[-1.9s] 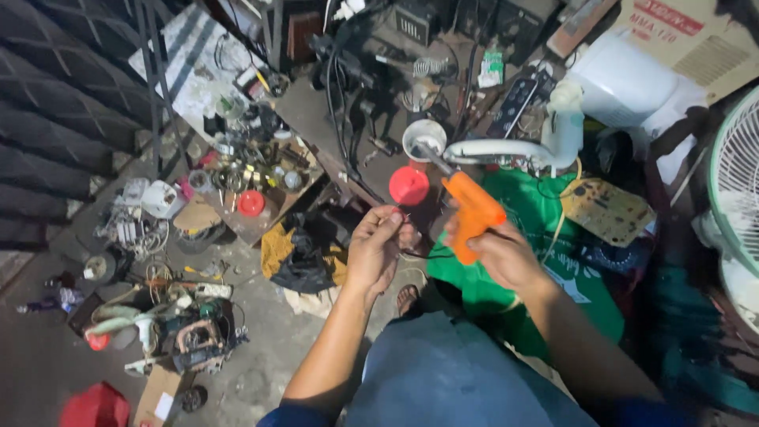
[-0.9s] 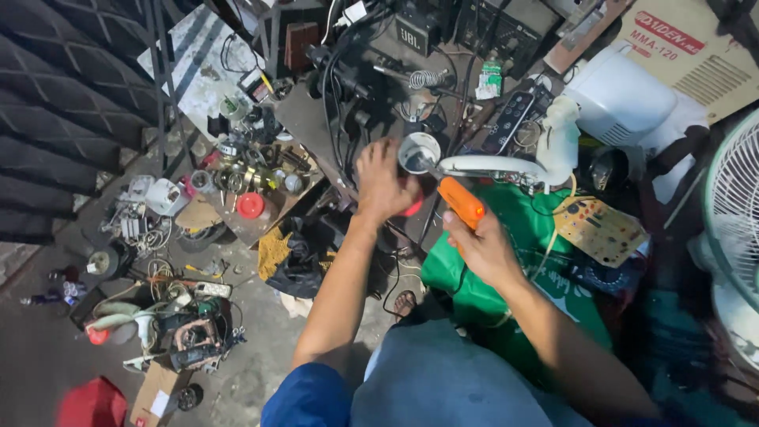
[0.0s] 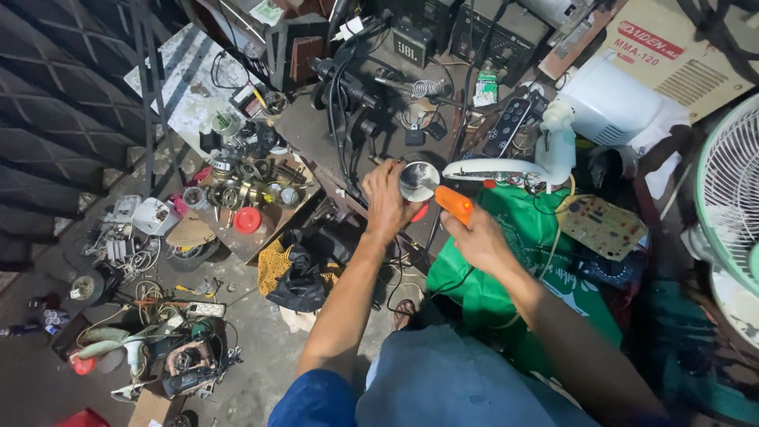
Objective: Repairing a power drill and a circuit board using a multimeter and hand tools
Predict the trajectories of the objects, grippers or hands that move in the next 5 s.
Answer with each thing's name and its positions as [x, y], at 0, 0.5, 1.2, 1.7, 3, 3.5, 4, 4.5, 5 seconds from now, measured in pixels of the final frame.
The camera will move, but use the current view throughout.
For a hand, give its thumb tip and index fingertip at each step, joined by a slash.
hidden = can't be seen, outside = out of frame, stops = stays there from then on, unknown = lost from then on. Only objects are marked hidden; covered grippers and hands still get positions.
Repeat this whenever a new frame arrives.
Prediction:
orange soldering gun: [453, 202] [451, 200] [471, 208] [494, 215] [552, 283] [547, 291] [548, 291] [582, 323] [574, 325]
small open can with white interior: [419, 181] [421, 185] [418, 178] [416, 157] [436, 160] stops
left hand: [426, 199]/[405, 163] [427, 202]/[407, 165] [429, 200]/[403, 159] [432, 176]/[398, 139] [429, 204]/[430, 201] [417, 201]/[411, 198] [370, 185]/[364, 186] [505, 329]/[505, 316] [549, 364]/[524, 302]
right hand: [441, 219]/[448, 223] [441, 214]/[447, 218] [460, 219]/[463, 243] [478, 222]/[478, 251] [537, 293]/[528, 296] [533, 302]/[523, 303] [534, 304]/[525, 307] [563, 336]/[559, 330] [544, 352]/[549, 339]

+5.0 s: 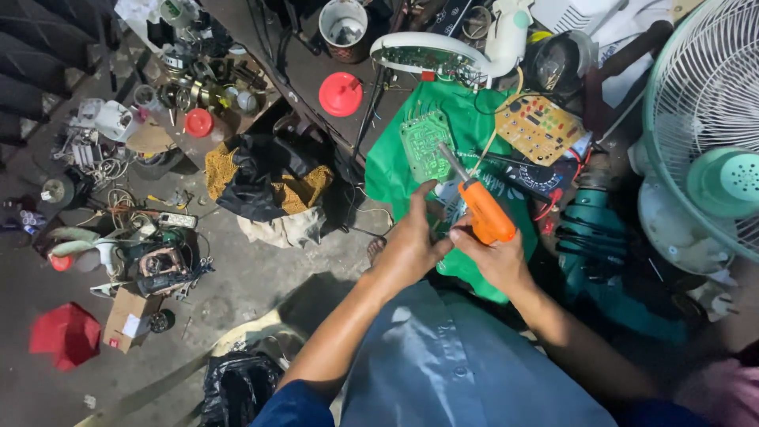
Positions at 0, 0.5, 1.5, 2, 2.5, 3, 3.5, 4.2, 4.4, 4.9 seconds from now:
orange soldering gun: [484, 210] [467, 204] [454, 178] [451, 176] [435, 179] [461, 178] [494, 187] [490, 188] [486, 186] [482, 191]
green circuit board: [427, 147] [427, 147] [424, 137] [421, 130] [421, 130] [402, 141] [396, 133] stops
left hand: [448, 242]/[429, 183] [430, 225]/[418, 163] [402, 153]/[398, 143] [388, 164]/[382, 151] [392, 160]/[389, 151] [375, 156]/[368, 146] [394, 174]/[392, 169] [405, 161]/[401, 163] stops
right hand: [453, 237]/[459, 225] [433, 224]/[442, 217] [432, 195]/[442, 171] [426, 192]/[434, 170] [416, 194]/[427, 177] [437, 193]/[439, 179] [486, 193]/[478, 200] [480, 195]/[475, 203] [474, 190]/[471, 202] [470, 195]/[470, 210]

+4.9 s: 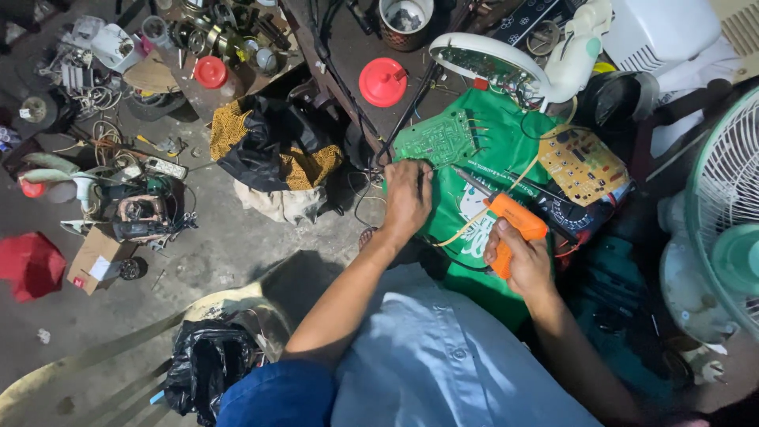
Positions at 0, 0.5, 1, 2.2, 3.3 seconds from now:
orange soldering gun: [515, 218] [516, 218] [521, 219] [529, 212] [529, 216]

